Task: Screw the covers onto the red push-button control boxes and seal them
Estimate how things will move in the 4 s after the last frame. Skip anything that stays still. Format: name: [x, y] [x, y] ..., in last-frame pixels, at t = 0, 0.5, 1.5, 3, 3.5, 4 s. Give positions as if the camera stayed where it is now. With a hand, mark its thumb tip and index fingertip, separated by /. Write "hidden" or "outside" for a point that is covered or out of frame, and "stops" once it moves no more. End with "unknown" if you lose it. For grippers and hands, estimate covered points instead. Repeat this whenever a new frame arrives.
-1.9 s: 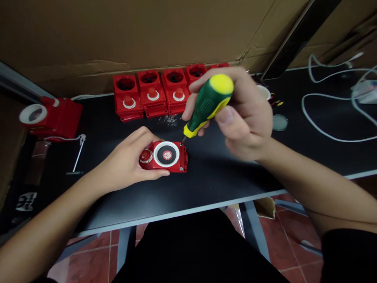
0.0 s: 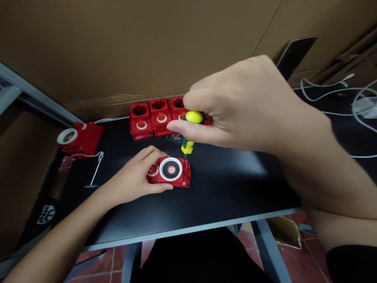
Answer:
green and yellow screwdriver: [190, 134] [187, 133] [181, 132] [178, 131] [181, 130] [185, 128]
right hand: [163, 128]/[216, 120] [171, 162]/[202, 142] [171, 156]/[201, 141] [175, 160]/[180, 146] [188, 152]/[175, 149] [176, 158]/[178, 147]

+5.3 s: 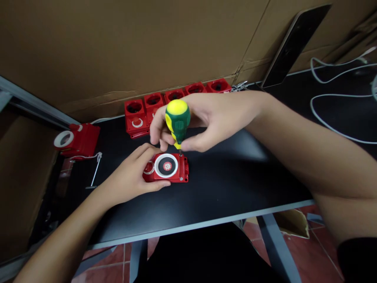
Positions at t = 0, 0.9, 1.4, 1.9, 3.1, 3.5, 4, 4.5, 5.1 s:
green and yellow screwdriver: [178, 124] [171, 120] [169, 124] [175, 122] [170, 120] [174, 117] [163, 122] [164, 128] [165, 126]
right hand: [178, 155]/[163, 149] [168, 154]/[172, 140] [175, 151]/[170, 146] [181, 148]/[158, 139] [181, 147]/[169, 146] [174, 147]/[166, 140] [168, 152]/[171, 145] [180, 147]/[171, 144] [174, 150]/[170, 146]

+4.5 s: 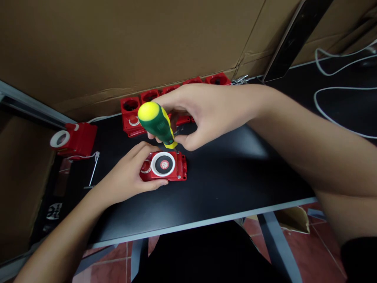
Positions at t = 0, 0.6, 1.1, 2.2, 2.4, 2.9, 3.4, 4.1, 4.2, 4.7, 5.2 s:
green and yellow screwdriver: [159, 126] [160, 124] [158, 120] [181, 144] [174, 147] [202, 109] [277, 73] [364, 48] [367, 56] [235, 120] [232, 127]
red push-button control box with white ring: [164, 166] [163, 166] [163, 166] [163, 167] [163, 166] [166, 164] [168, 168] [171, 168] [171, 166] stops
left hand: [170, 182]/[162, 157] [170, 182]/[161, 158] [170, 181]/[162, 156] [170, 181]/[160, 158] [170, 181]/[159, 160] [171, 179]/[161, 154] [171, 182]/[164, 158] [158, 181]/[164, 158] [159, 181]/[163, 158] [160, 180]/[163, 157] [162, 179]/[163, 156]
right hand: [176, 145]/[166, 143] [170, 149]/[166, 145] [164, 147]/[165, 136] [187, 149]/[190, 144] [182, 152]/[185, 150] [205, 118]/[202, 114] [260, 91]/[261, 85] [324, 25]/[309, 53] [360, 17]/[298, 68] [222, 113]/[219, 131] [210, 134]/[214, 138]

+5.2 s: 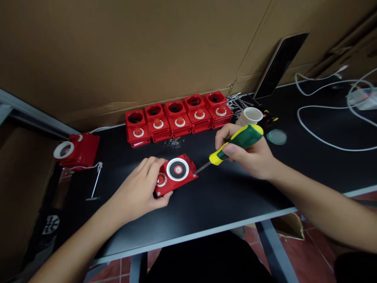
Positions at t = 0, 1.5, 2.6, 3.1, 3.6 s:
green and yellow screwdriver: [234, 145] [229, 136] [225, 145] [222, 146] [230, 148]
red push-button control box with white ring: [176, 174] [175, 166] stops
left hand: [166, 189]/[168, 167] [170, 182]/[164, 159] stops
right hand: [216, 150]/[218, 152] [225, 143]/[225, 126] [219, 156]/[228, 125] [215, 162]/[236, 139] [214, 161]/[232, 125]

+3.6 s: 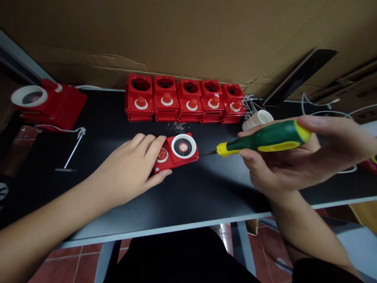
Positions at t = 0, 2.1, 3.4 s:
green and yellow screwdriver: [260, 140] [222, 116] [211, 114]
red push-button control box with white ring: [176, 152] [170, 146] [169, 146]
right hand: [229, 152]/[280, 112] [217, 116]/[196, 91] [185, 144]/[226, 130]

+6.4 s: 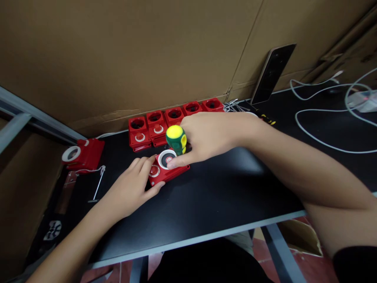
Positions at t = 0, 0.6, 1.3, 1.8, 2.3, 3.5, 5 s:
green and yellow screwdriver: [177, 141] [186, 143] [180, 144] [179, 139] [179, 134] [187, 141] [196, 146]
red push-button control box with white ring: [167, 166] [167, 166] [166, 165] [166, 167] [169, 165] [173, 168] [174, 171]
left hand: [164, 181]/[159, 164] [163, 180]/[158, 162] [163, 181]/[158, 161] [162, 181]/[158, 160] [163, 181]/[160, 161] [168, 186]/[164, 162] [169, 187]/[164, 163]
right hand: [169, 167]/[193, 151] [178, 167]/[194, 154] [183, 167]/[193, 156] [178, 161]/[197, 151] [168, 159]/[191, 149] [181, 168]/[183, 148] [182, 176]/[183, 152]

